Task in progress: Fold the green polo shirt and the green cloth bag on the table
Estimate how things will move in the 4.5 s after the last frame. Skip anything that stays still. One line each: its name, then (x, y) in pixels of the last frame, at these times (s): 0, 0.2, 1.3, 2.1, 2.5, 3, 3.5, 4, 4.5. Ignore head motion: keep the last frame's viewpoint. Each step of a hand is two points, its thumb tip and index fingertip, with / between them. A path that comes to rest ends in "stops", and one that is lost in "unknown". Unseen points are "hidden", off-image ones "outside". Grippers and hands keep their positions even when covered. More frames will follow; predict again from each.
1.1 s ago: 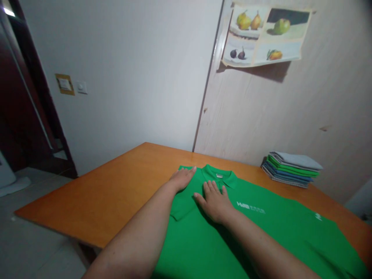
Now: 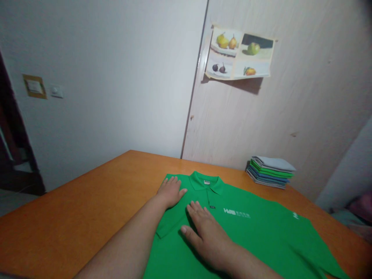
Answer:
green polo shirt: (235, 236) (235, 236) (235, 236) (235, 236) (235, 236) (235, 236) (235, 236) (215, 239) (216, 240)
right hand: (182, 229)/(187, 207) (187, 225)/(192, 204) (226, 222)/(230, 206) (219, 213)/(222, 199) unknown

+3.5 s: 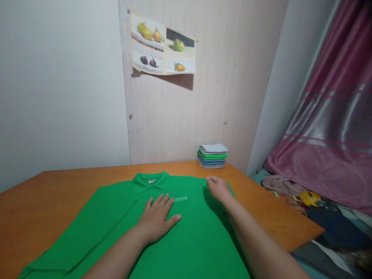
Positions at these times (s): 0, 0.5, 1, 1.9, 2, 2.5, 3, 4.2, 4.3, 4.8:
green polo shirt: (160, 244) (160, 245) (161, 246) (153, 250) (153, 250) (153, 250) (153, 249) (140, 250) stops
right hand: (208, 179)/(206, 185) (224, 190)/(230, 190) (223, 180)/(223, 181) (191, 177)/(192, 182) (197, 177)/(197, 182) (214, 209)/(212, 200) (218, 215)/(219, 213) (202, 195)/(200, 189) (193, 197)/(194, 187) (192, 210)/(200, 195)

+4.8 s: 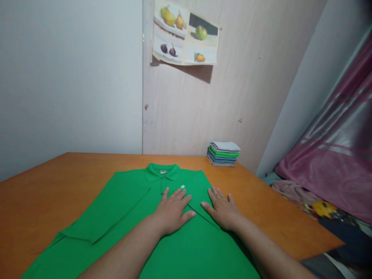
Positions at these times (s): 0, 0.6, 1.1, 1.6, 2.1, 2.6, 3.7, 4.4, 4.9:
left hand: (195, 214)/(193, 198) (194, 210)/(191, 197) (194, 211)/(191, 197) (195, 211)/(190, 197) (194, 210)/(188, 194) (194, 209)/(186, 193) (194, 209)/(185, 194) (188, 207)/(179, 194) (190, 209)/(180, 194)
right hand: (202, 203)/(209, 190) (205, 197)/(212, 186) (194, 189)/(201, 181) (190, 180)/(198, 174) (189, 180)/(198, 174) (191, 178)/(199, 173) (189, 180)/(198, 174) (183, 187)/(190, 178) (183, 190)/(189, 180)

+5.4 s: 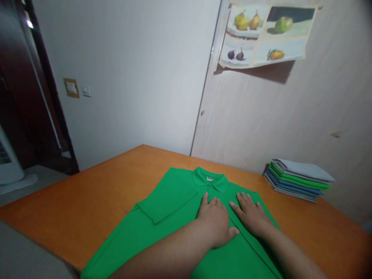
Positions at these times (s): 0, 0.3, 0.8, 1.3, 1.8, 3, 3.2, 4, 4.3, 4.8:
left hand: (243, 234)/(226, 207) (243, 232)/(226, 207) (241, 231)/(233, 212) (238, 230)/(232, 212) (237, 229)/(232, 211) (237, 229)/(232, 211) (238, 231)/(231, 210) (192, 218)/(187, 195) (198, 202)/(192, 185) (200, 192)/(194, 178)
right hand: (231, 206)/(237, 195) (234, 204)/(241, 195) (232, 204)/(239, 195) (237, 211)/(244, 201) (258, 250)/(258, 226) (254, 252)/(256, 227) (253, 252)/(256, 228) (251, 248)/(251, 224) (248, 227)/(249, 209) (246, 213)/(246, 199)

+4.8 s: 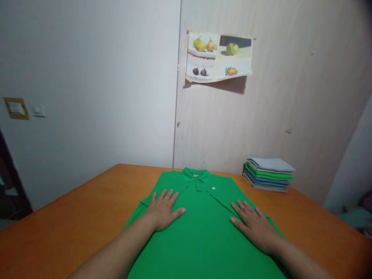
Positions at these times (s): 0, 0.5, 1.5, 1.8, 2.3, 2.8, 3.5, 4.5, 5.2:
green polo shirt: (201, 230) (201, 230) (201, 230) (201, 230) (201, 230) (201, 230) (201, 230) outside outside
left hand: (185, 210)/(178, 195) (183, 210)/(179, 197) (157, 274)/(156, 235) outside/(173, 257) outside/(149, 259) outside outside outside unknown
right hand: (233, 222)/(232, 205) (233, 219)/(235, 204) (263, 254)/(263, 232) outside/(229, 249) outside/(259, 257) outside outside outside unknown

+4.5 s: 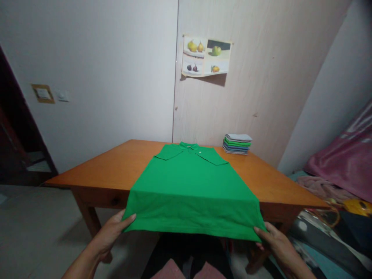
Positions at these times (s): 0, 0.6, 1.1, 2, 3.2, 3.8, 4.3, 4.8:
green polo shirt: (192, 186) (192, 189) (198, 162) (190, 156) (191, 160) (186, 159) stops
left hand: (137, 213)/(140, 209) (102, 194)/(100, 192) (76, 145)/(102, 139) (149, 134)/(153, 135) (158, 146)/(160, 147) (165, 142)/(160, 143) (187, 154)/(188, 153) (189, 155)/(185, 152)
right hand: (253, 227)/(252, 224) (305, 211)/(294, 204) (322, 154)/(292, 149) (239, 140)/(233, 142) (222, 149)/(220, 153) (221, 147)/(221, 150) (193, 150)/(193, 150) (190, 156)/(193, 153)

